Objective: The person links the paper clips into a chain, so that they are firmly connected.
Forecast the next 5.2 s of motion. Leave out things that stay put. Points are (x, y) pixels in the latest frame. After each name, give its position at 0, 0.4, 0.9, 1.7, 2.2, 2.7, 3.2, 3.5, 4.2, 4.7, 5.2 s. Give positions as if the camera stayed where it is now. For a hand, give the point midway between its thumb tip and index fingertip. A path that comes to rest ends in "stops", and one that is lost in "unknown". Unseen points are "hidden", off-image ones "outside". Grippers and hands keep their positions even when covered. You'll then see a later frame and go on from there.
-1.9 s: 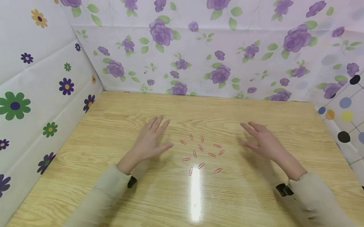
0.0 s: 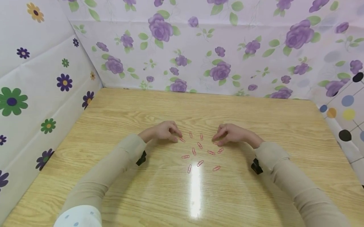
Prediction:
pink paper clip: (181, 139) (182, 140) (182, 140) (181, 140) (180, 137) (182, 136) (186, 134) (188, 134) (197, 136) (202, 137) (204, 139)
pink paper clip: (216, 143) (216, 143) (216, 143) (217, 140) (220, 140) (219, 137) (218, 134) (216, 135) (210, 138) (207, 138) (206, 139)
left hand: (178, 138) (179, 139) (179, 139) (177, 139) (177, 137) (179, 135) (182, 135) (184, 135) (193, 135) (197, 136) (199, 138)
right hand: (212, 142) (212, 143) (213, 143) (214, 140) (217, 140) (215, 137) (216, 135) (214, 135) (210, 137) (207, 138) (206, 139)

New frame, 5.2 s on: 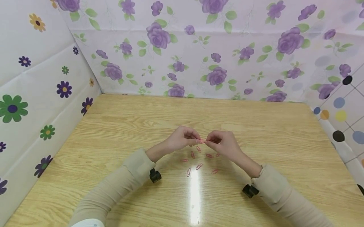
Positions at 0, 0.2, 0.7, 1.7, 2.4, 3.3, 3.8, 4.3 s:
pink paper clip: (202, 141) (202, 142) (200, 143) (199, 144) (195, 144) (192, 145) stops
pink paper clip: (204, 142) (204, 142) (206, 142) (203, 143) (200, 144) (197, 145) stops
left hand: (197, 140) (197, 141) (195, 142) (197, 144) (192, 145) (189, 146) stops
right hand: (204, 142) (204, 142) (206, 141) (204, 142) (211, 144) (208, 155) (207, 155) (206, 147)

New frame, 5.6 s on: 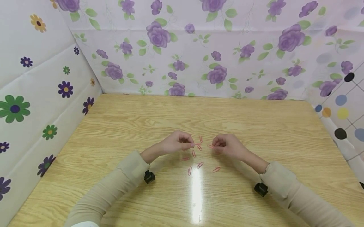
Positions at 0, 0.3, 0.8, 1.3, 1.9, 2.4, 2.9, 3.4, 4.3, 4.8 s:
pink paper clip: (212, 146) (210, 148) (208, 147) (208, 147) (208, 146) (208, 145) (206, 145) (207, 145) (204, 145) (200, 144)
left hand: (191, 145) (192, 146) (195, 145) (198, 145) (197, 147) (194, 149) (201, 147) (202, 149) (198, 148) (194, 146)

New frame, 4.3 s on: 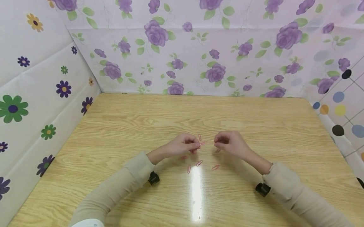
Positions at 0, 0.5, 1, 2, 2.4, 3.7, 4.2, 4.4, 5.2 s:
pink paper clip: (203, 143) (198, 143) (195, 141) (196, 141) (196, 140) (201, 141) (203, 141) (203, 141) (199, 144)
pink paper clip: (219, 150) (219, 150) (219, 150) (220, 149) (219, 146) (208, 142) stops
left hand: (197, 146) (193, 145) (189, 144) (189, 143) (189, 142) (196, 143) (197, 143) (196, 144) (193, 145)
right hand: (211, 143) (215, 144) (217, 147) (217, 147) (219, 145) (208, 141) stops

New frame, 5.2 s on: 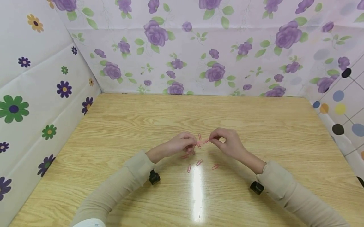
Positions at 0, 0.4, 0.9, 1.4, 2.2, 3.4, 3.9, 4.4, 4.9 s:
pink paper clip: (206, 141) (206, 141) (205, 141) (203, 142) (193, 139) (183, 134) stops
left hand: (193, 145) (194, 143) (195, 143) (197, 143) (186, 139) (177, 135) (178, 136) stops
right hand: (207, 140) (207, 139) (206, 141) (204, 144) (207, 143) (198, 135) (201, 135) (201, 134) (198, 132)

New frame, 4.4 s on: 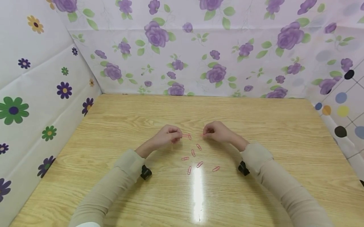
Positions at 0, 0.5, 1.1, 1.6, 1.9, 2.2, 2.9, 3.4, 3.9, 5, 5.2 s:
pink paper clip: (202, 135) (199, 134) (192, 134) (191, 135) (191, 135) (194, 136) (193, 137) (192, 137) (189, 135) (184, 134) (184, 133)
left hand: (179, 136) (180, 137) (183, 137) (184, 137) (184, 137) (182, 137) (186, 136) (187, 138) (183, 138) (178, 136) (179, 135)
right hand: (201, 135) (199, 133) (193, 134) (192, 134) (192, 135) (194, 135) (195, 135) (193, 135) (192, 134) (186, 134) (185, 135)

